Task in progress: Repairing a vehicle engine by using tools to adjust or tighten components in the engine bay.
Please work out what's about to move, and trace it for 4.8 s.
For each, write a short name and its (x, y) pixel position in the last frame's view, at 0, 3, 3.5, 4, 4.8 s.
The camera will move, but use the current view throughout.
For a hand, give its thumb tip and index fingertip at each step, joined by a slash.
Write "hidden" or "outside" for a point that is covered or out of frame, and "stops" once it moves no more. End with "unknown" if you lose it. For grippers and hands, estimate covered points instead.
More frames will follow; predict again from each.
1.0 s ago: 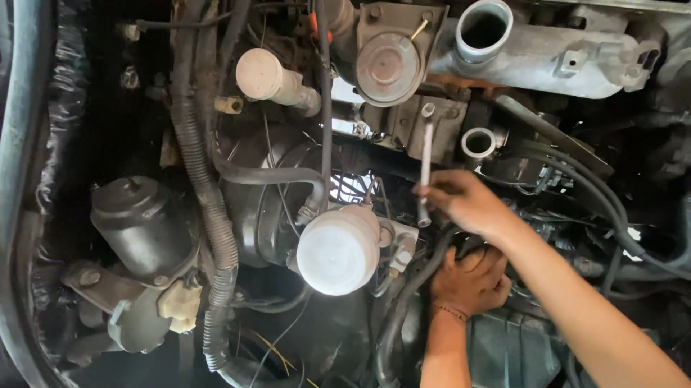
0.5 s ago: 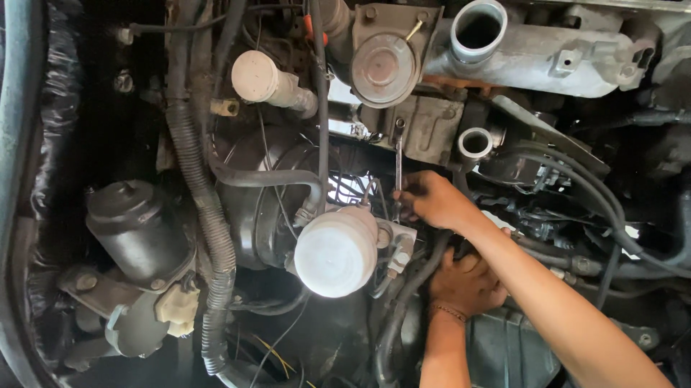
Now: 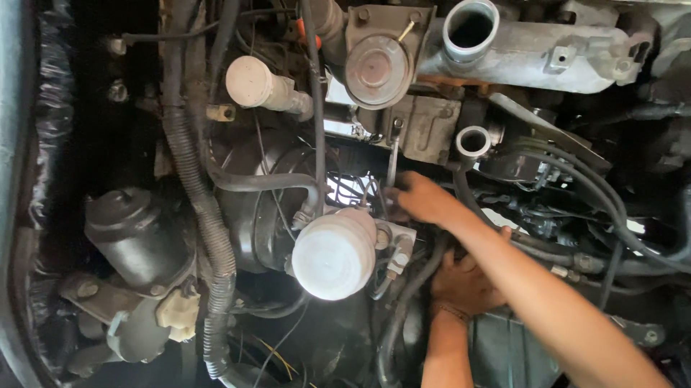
silver ring wrench: (392, 170) (392, 164) (381, 161) (394, 158) (438, 154)
left hand: (508, 277)/(508, 246) (502, 268)/(499, 254) stops
right hand: (392, 190)/(393, 185) (383, 183)/(382, 190) (374, 180)/(370, 186) (387, 177)/(384, 185) (445, 165)/(436, 174)

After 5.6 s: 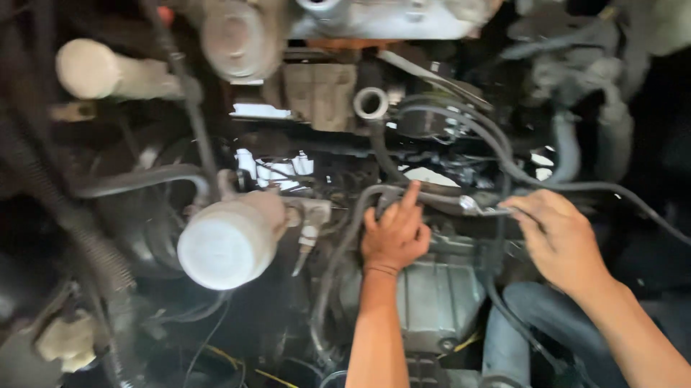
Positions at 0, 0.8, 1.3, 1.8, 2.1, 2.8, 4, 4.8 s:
silver ring wrench: (507, 211) (585, 259) (512, 244) (488, 220) (476, 211) (473, 217) stops
left hand: (419, 223)/(415, 213) (420, 221)/(421, 209) (413, 222)/(412, 210) (403, 165)/(398, 156) (287, 119)/(280, 108) (274, 124)/(268, 117) (272, 122)/(264, 112) (271, 126)/(265, 119)
right hand: (515, 218)/(508, 207) (552, 228)/(552, 220) (507, 219)/(499, 206) (485, 209)/(473, 191) (477, 200)/(467, 187) (471, 205)/(460, 189) (471, 204)/(463, 192) (465, 205)/(456, 191)

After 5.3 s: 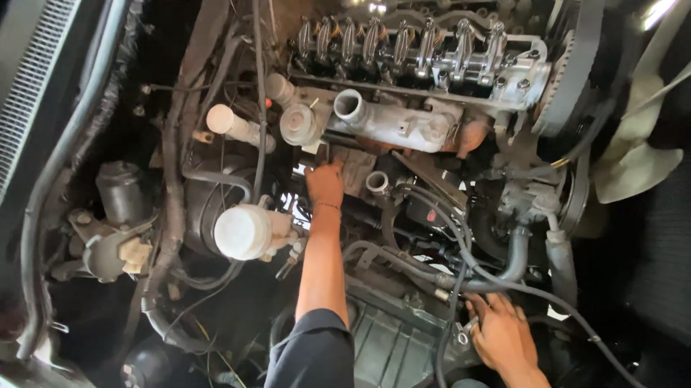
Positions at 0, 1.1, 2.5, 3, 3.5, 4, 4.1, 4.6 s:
silver ring wrench: (469, 328) (466, 327) (525, 299) (538, 285) (551, 276) (553, 279) stops
left hand: (336, 168)/(337, 161) (342, 160)/(338, 158) (336, 168)/(337, 164) (334, 167)/(336, 160) (339, 164)/(333, 175) (334, 158)/(333, 164) (337, 155)/(334, 160) (337, 157)/(336, 154)
right hand: (471, 315)/(467, 290) (469, 306)/(468, 293) (528, 294)/(520, 287) (522, 281)/(523, 279) (527, 273)/(531, 275) (521, 275)/(524, 276) stops

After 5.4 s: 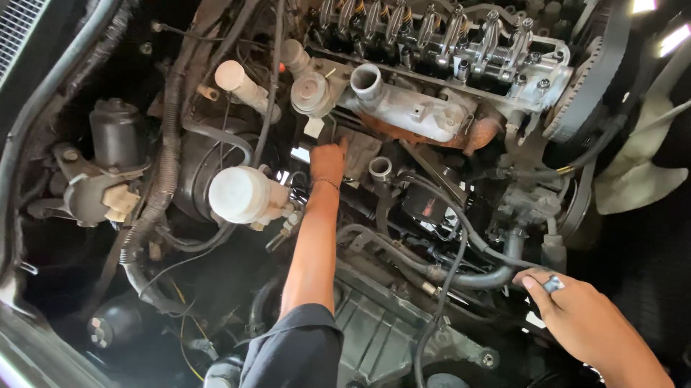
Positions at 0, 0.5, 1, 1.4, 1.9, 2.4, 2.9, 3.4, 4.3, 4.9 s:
silver ring wrench: (553, 285) (549, 274) (551, 270) (548, 271) (546, 270) (552, 272) (548, 273) (544, 277) (543, 279) (539, 281)
left hand: (338, 152)/(342, 140) (337, 153)/(339, 139) (336, 141)/(333, 147) (330, 148)/(330, 146) (333, 151)/(335, 140) (333, 151)/(333, 137) (333, 142)/(329, 147) (329, 147)/(324, 152) (329, 152)/(328, 145) (329, 147)/(325, 145)
right hand: (526, 279)/(524, 282) (521, 272)/(525, 273) (517, 272)/(520, 272) (516, 271)/(517, 271) (515, 266)/(518, 266) (520, 269)/(520, 268) (519, 276)/(518, 274) (514, 271)/(514, 267) (513, 276)/(512, 275) (507, 272)/(507, 270)

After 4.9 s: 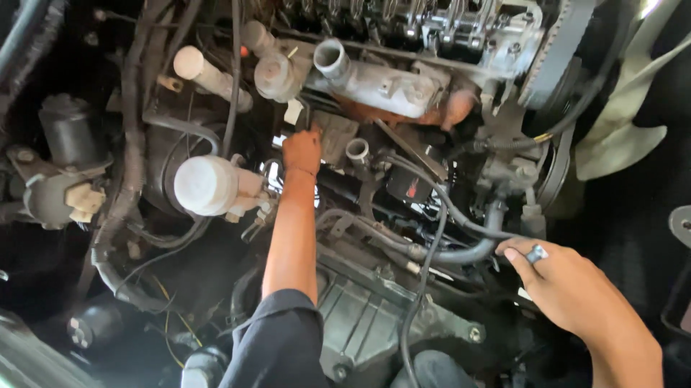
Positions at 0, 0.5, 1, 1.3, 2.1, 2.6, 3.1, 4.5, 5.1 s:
silver ring wrench: (536, 254) (536, 256) (528, 265) (535, 265) (528, 266) (522, 274) (508, 263) (511, 256) (527, 276)
left hand: (318, 132)/(313, 130) (321, 127)/(315, 134) (321, 137)/(318, 140) (322, 143)/(323, 131) (326, 135)/(320, 143) (327, 142)/(318, 148) (325, 141)/(311, 148) (312, 160)/(299, 164) (317, 161)/(315, 145)
right hand: (503, 248)/(503, 245) (506, 258)/(506, 258) (505, 261)/(504, 258) (507, 262)/(505, 258) (505, 267)/(505, 262) (511, 271)/(503, 266) (520, 268)/(513, 267) (540, 273)/(526, 269) (513, 281)/(510, 278)

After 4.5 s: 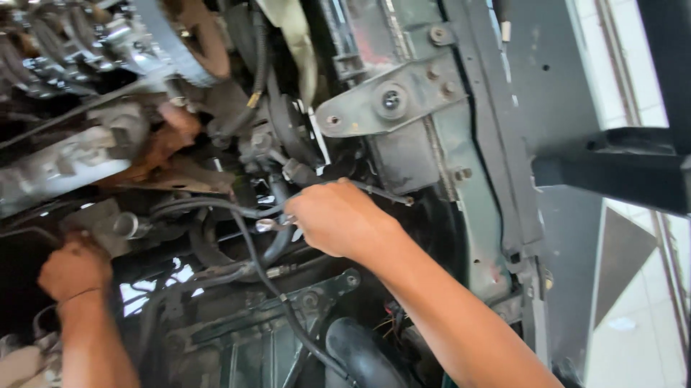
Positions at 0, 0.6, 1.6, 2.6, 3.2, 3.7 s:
silver ring wrench: (279, 223) (322, 215) (350, 155) (301, 223) (283, 235) (276, 235)
left hand: (87, 235)/(81, 248) (90, 235)/(71, 220) (55, 227)/(65, 233) (58, 241)/(46, 236) (46, 246)/(35, 237) (37, 244)/(15, 234)
right hand: (310, 220)/(301, 221) (312, 231)/(316, 224) (336, 165)/(333, 171) (286, 242)/(291, 233) (270, 249)/(273, 240) (260, 251)/(265, 241)

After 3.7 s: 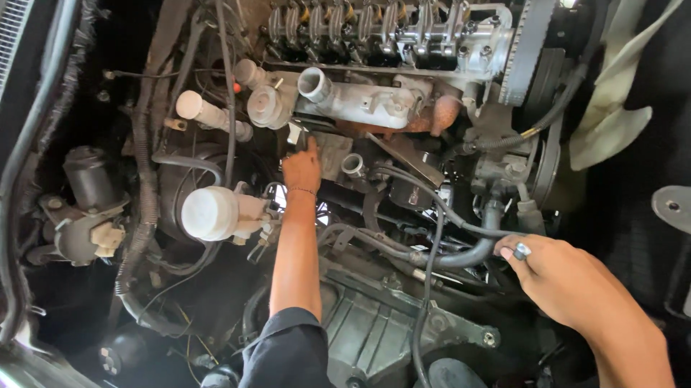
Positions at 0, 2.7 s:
silver ring wrench: (520, 251) (503, 245)
left hand: (317, 151)/(310, 139) (352, 342)/(347, 345)

